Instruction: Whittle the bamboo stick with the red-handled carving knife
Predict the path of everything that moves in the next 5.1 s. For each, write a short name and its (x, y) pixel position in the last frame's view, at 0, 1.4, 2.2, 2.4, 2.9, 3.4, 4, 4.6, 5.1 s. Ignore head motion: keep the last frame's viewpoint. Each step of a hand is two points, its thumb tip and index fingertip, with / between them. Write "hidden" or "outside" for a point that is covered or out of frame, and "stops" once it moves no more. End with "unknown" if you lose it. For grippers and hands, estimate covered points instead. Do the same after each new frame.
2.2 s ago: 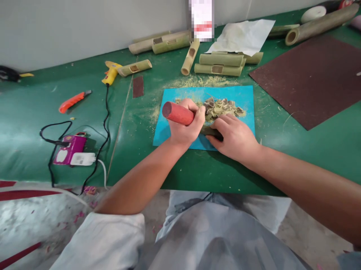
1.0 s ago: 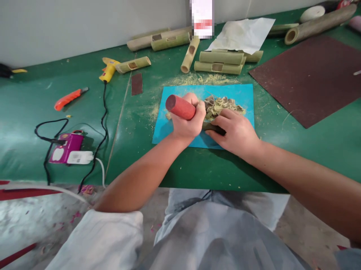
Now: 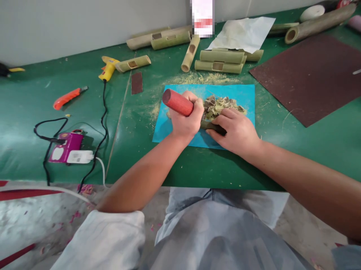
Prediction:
red-handled carving knife: (184, 106) (182, 103) (186, 109) (181, 103) (187, 105) (182, 105) (187, 114) (185, 108) (181, 106)

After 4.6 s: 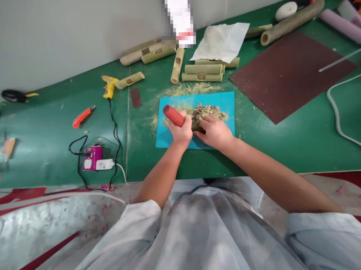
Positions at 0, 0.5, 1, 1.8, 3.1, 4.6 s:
red-handled carving knife: (178, 119) (174, 119) (177, 124) (178, 119) (178, 121) (186, 123)
dark green bamboo stick: (197, 128) (196, 128) (197, 129) (197, 129) (197, 129) (204, 134)
left hand: (190, 112)/(186, 124) (188, 107)/(187, 122) (189, 112)/(188, 125) (192, 109)/(189, 122) (190, 110)/(187, 122) (199, 114)/(196, 127)
right hand: (196, 132)/(200, 131) (197, 133)/(201, 133) (197, 133)/(202, 134) (198, 133)/(202, 133) (196, 132)/(201, 133) (207, 137)/(207, 134)

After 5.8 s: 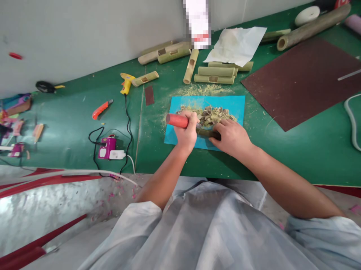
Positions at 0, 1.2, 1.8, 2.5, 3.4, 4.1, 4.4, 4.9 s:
red-handled carving knife: (182, 121) (203, 123) (199, 120) (199, 120) (192, 117) (164, 121) (171, 133) (177, 135)
dark green bamboo stick: (208, 133) (215, 134) (213, 132) (213, 132) (211, 128) (203, 135) (206, 138) (206, 137)
left hand: (196, 113)/(195, 123) (216, 113)/(206, 125) (212, 114)/(206, 126) (212, 110)/(206, 122) (206, 110)/(202, 122) (166, 110)/(180, 119) (182, 124)/(183, 127) (192, 127)/(190, 129)
right hand: (212, 137)/(215, 133) (214, 133)/(214, 134) (211, 134)/(213, 136) (213, 135)/(215, 134) (211, 132)/(214, 134) (213, 136)/(207, 132) (216, 137)/(209, 134) (212, 139)/(210, 136)

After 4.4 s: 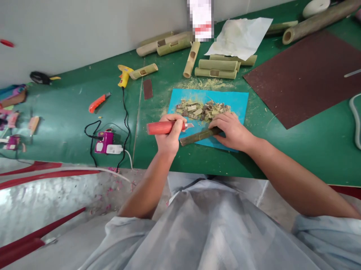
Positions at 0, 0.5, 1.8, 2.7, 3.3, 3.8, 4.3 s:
red-handled carving knife: (169, 127) (175, 129) (186, 132) (186, 131) (187, 130) (187, 127) (187, 131)
left hand: (181, 118)/(181, 121) (191, 122)/(189, 124) (201, 133)/(201, 129) (200, 132)/(200, 129) (200, 130)/(200, 129) (202, 129)/(201, 128) (201, 133)/(202, 131)
right hand: (216, 133)/(209, 130) (212, 135)/(209, 132) (211, 137)/(211, 132) (211, 137)/(211, 132) (211, 137)/(210, 133) (206, 139)/(210, 135) (206, 138)/(210, 135)

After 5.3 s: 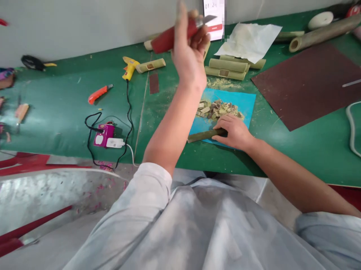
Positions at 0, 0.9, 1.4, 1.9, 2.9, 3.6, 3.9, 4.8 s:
red-handled carving knife: hidden (195, 126) (196, 126) (199, 122) (193, 126) (195, 124) (196, 121) (178, 115)

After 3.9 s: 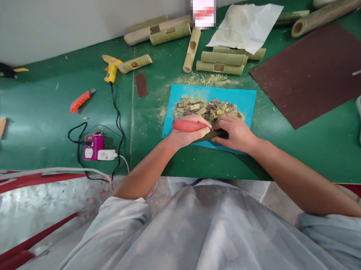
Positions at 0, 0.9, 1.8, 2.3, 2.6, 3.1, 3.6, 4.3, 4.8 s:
red-handled carving knife: (193, 126) (172, 122) (173, 103) (177, 129) (180, 129) (191, 123) (192, 123) (202, 123) (202, 125)
dark green bamboo stick: (213, 134) (208, 131) (212, 125) (213, 134) (214, 133) (214, 132) (215, 132) stops
left hand: (208, 130)/(210, 130) (189, 111)/(189, 114) (193, 91)/(191, 97) (192, 119)/(190, 119) (194, 121)/(192, 120) (209, 127)/(208, 123) (214, 120)/(207, 126) (217, 118)/(211, 127) (217, 121)/(212, 128)
right hand: (212, 138)/(214, 134) (213, 134)/(214, 129) (215, 116)/(221, 118) (233, 123)/(232, 126) (228, 135)/(229, 128) (225, 135)/(221, 128) (218, 137)/(219, 132) (215, 138)/(219, 136) (214, 137)/(219, 136)

